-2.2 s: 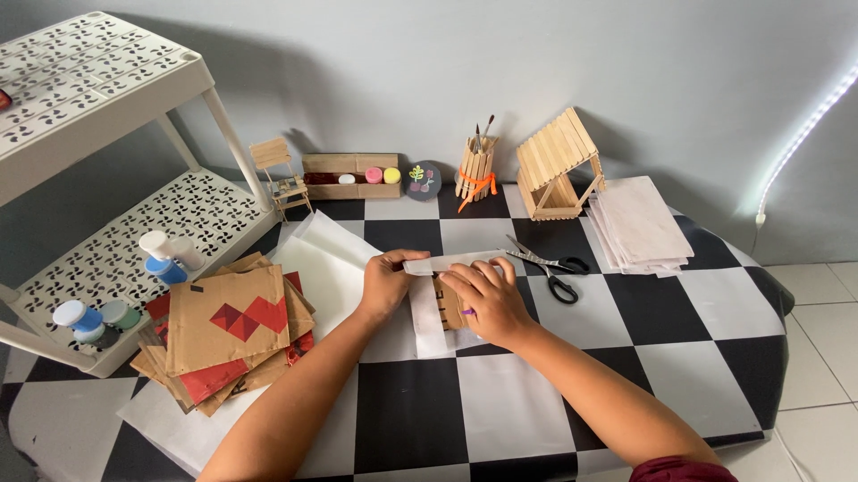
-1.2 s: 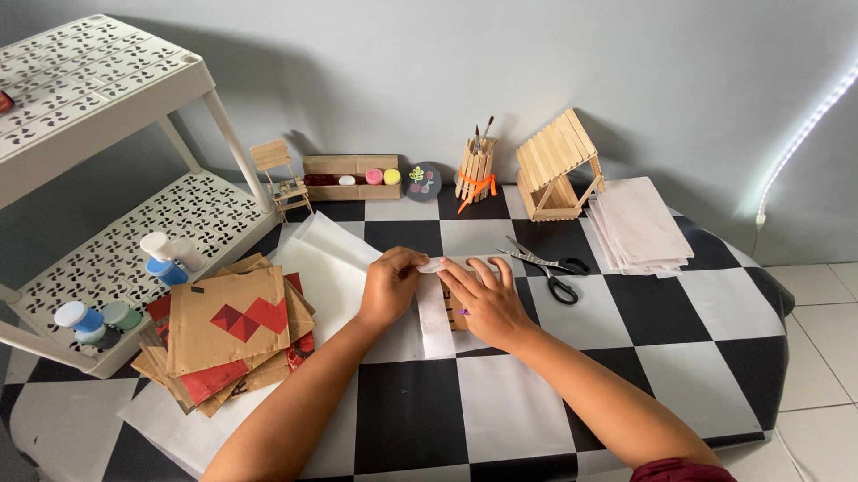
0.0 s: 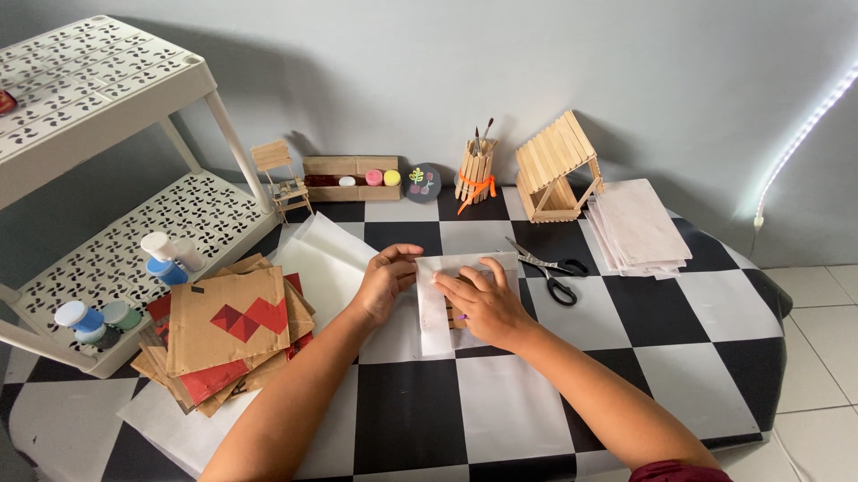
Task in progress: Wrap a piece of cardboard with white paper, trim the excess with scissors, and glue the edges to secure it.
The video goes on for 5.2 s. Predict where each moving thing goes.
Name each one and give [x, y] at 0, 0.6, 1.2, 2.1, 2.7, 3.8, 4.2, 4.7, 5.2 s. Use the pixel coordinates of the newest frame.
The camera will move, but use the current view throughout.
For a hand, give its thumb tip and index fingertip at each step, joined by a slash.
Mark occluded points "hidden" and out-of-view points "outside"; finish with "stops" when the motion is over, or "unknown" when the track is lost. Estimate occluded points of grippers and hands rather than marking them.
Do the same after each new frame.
cardboard piece wrapped in white paper: [463, 304] [457, 267] [419, 199] [423, 217] [434, 221] [442, 236] [430, 230] [441, 222] [456, 228]
small purple stapler: [466, 317] [469, 323] [485, 298] [481, 300] [470, 307] [470, 301] [476, 303] [491, 289] [469, 308]
left hand: [416, 264]/[421, 251] [409, 262]/[414, 239] [431, 261]/[425, 241] [449, 270]/[436, 257] [469, 276]/[455, 258] [472, 280]/[457, 257] [470, 269]/[450, 256] [438, 256]/[427, 263] [450, 266]/[440, 273]
right hand: [457, 309]/[439, 285] [462, 295]/[434, 293] [459, 282]/[452, 276] [460, 282]/[458, 264] [462, 285]/[460, 276] [466, 282]/[468, 276] [462, 285]/[464, 282] [484, 263]/[485, 270] [456, 282]/[456, 283]

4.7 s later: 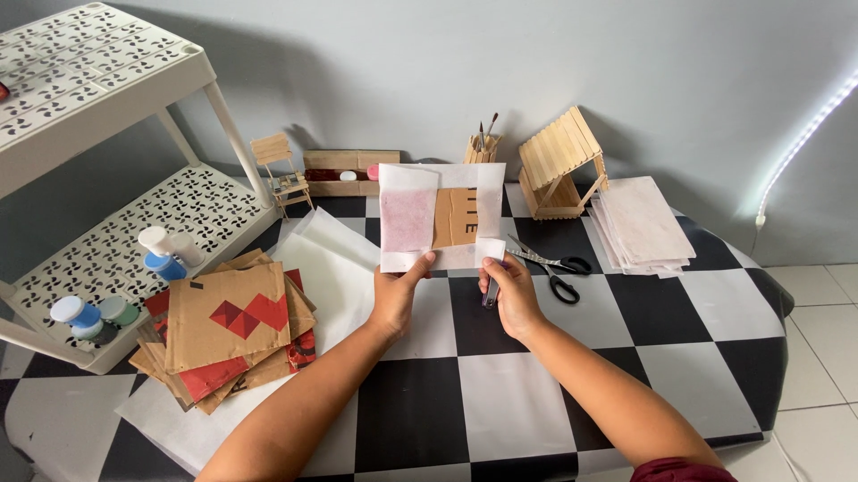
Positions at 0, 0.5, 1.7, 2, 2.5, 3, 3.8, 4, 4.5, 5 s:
cardboard piece wrapped in white paper: [441, 217] [456, 224] [432, 216] [438, 243] [441, 270] [432, 305] [457, 228] [454, 226] [452, 219] [457, 225]
small purple stapler: [491, 285] [468, 304] [502, 274] [511, 270] [505, 257] [497, 266] stops
left hand: [437, 251]/[426, 259] [450, 261]/[439, 268] [408, 235]/[405, 228] [409, 240]/[402, 224] [416, 237]/[408, 223] [443, 271]/[434, 250] [409, 254]/[411, 238] [411, 254]/[410, 240] [410, 242]/[407, 240] [417, 263]/[424, 249]
right hand: [484, 259]/[485, 266] [456, 278]/[456, 279] [509, 241]/[492, 239] [521, 229]/[493, 236] [498, 271]/[500, 238] [475, 271]/[468, 244] [505, 242]/[505, 239] [492, 249]/[500, 243] [490, 247]/[496, 253] [484, 267]/[485, 254]

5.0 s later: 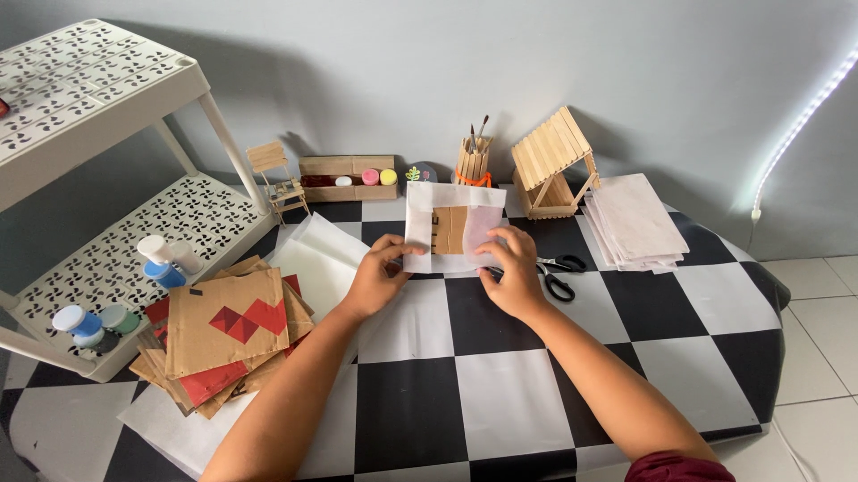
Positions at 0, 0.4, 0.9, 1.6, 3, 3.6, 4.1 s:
cardboard piece wrapped in white paper: [453, 229] [468, 250] [474, 256] [466, 261] [461, 214] [477, 226] [478, 228]
small purple stapler: [493, 273] [493, 273] [493, 273] [493, 273] [463, 285] [468, 285] [470, 287]
left hand: [414, 268]/[420, 254] [424, 285]/[442, 271] [436, 287]/[415, 243] [434, 291]/[444, 261] [439, 274]/[432, 255] [452, 286]/[446, 270] [454, 287]/[448, 273]
right hand: [481, 270]/[481, 257] [448, 294]/[445, 279] [450, 292]/[448, 294] [447, 292]/[451, 293] [449, 291]/[453, 279] [453, 283]/[454, 284] [449, 283]/[468, 307]

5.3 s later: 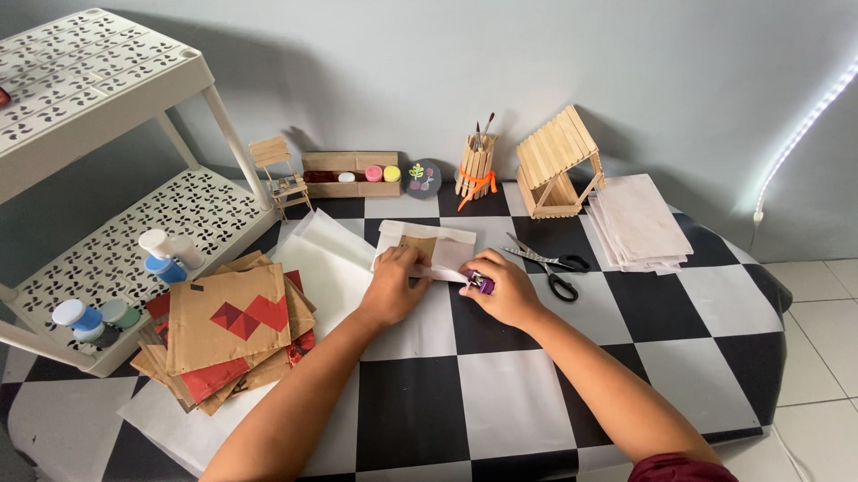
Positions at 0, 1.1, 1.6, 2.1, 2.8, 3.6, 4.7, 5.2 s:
cardboard piece wrapped in white paper: [425, 252] [426, 263] [424, 263] [425, 264] [418, 263] [445, 233] [422, 224] [441, 234]
small purple stapler: [479, 283] [491, 276] [476, 293] [476, 290] [475, 279] [515, 257] [475, 290] [476, 292]
left hand: [427, 283]/[426, 267] [439, 296]/[437, 293] [445, 299]/[440, 291] [447, 297]/[442, 295] [444, 288]/[447, 278] [431, 252]/[418, 233] [438, 240]/[420, 230] [455, 258]/[431, 234]
right hand: [465, 291]/[463, 273] [465, 278]/[464, 274] [465, 296]/[469, 296] [464, 294]/[470, 297] [467, 282]/[475, 280] [498, 252]/[501, 247] [463, 273]/[457, 267] [470, 266]/[462, 271]

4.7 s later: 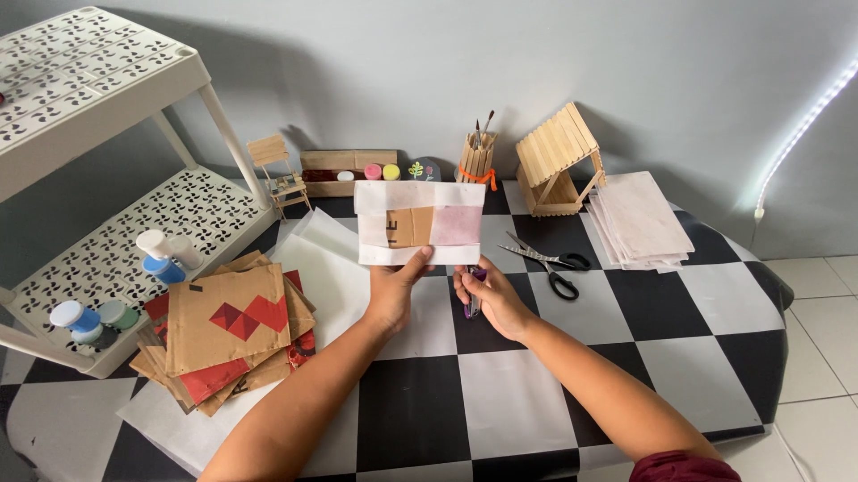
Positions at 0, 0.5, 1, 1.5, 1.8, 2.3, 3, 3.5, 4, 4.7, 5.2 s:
cardboard piece wrapped in white paper: [420, 224] [438, 234] [447, 231] [466, 232] [473, 238] [477, 239] [451, 220] [454, 239] [436, 255] [450, 235] [447, 233]
small purple stapler: [473, 291] [474, 292] [486, 286] [472, 295] [473, 293] [472, 293] [489, 257] [508, 236] [493, 222] stops
left hand: [436, 240]/[418, 230] [452, 258]/[428, 233] [446, 255]/[430, 240] [451, 259]/[440, 251] [454, 260]/[444, 255] [459, 265]/[447, 265] [397, 250]/[413, 227] [414, 261]/[405, 230] [391, 226]/[383, 224] [399, 230]/[386, 216] [393, 229]/[396, 227]
right hand: [461, 273]/[455, 267] [468, 266]/[460, 271] [480, 256]/[480, 266] [458, 276]/[459, 282] [459, 270]/[460, 279] [462, 265]/[461, 279] [494, 273]/[492, 247] [504, 245]/[514, 238] [503, 240]/[505, 236] [496, 238]/[488, 242] [492, 244]/[493, 237]

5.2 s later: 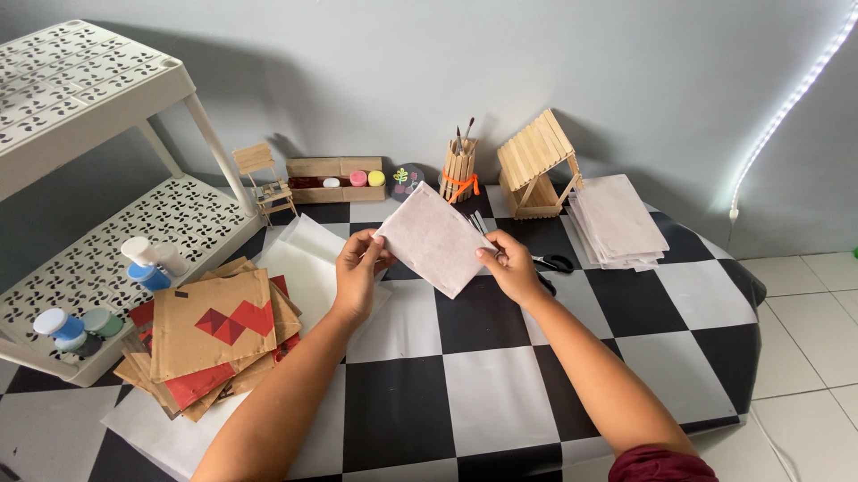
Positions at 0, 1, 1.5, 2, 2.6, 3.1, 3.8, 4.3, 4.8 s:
cardboard piece wrapped in white paper: [434, 240] [592, 206] [580, 219] [583, 222] [582, 218] [588, 216] [600, 226] stops
small purple stapler: [479, 225] [479, 225] [479, 225] [479, 225] [479, 225] [479, 225] [468, 229] [461, 242] [453, 227]
black-handled scissors: [542, 265] [542, 265] [542, 265] [542, 265] [542, 265] [542, 265] [542, 265] [501, 255] [475, 240]
left hand: [381, 237]/[383, 235] [562, 285]/[559, 247] [585, 297]/[579, 258] [588, 294]/[578, 255] [587, 292]/[578, 254] [584, 288]/[578, 253] [461, 221]/[466, 216] [443, 224]/[447, 218] [459, 226]/[463, 217]
right hand: [480, 249]/[481, 242] [631, 226]/[633, 218] [615, 233]/[621, 218] [594, 231]/[603, 223] [596, 229]/[601, 218] [615, 224]/[617, 223] [518, 245]/[519, 245] [497, 276]/[497, 237] [481, 258]/[484, 248]

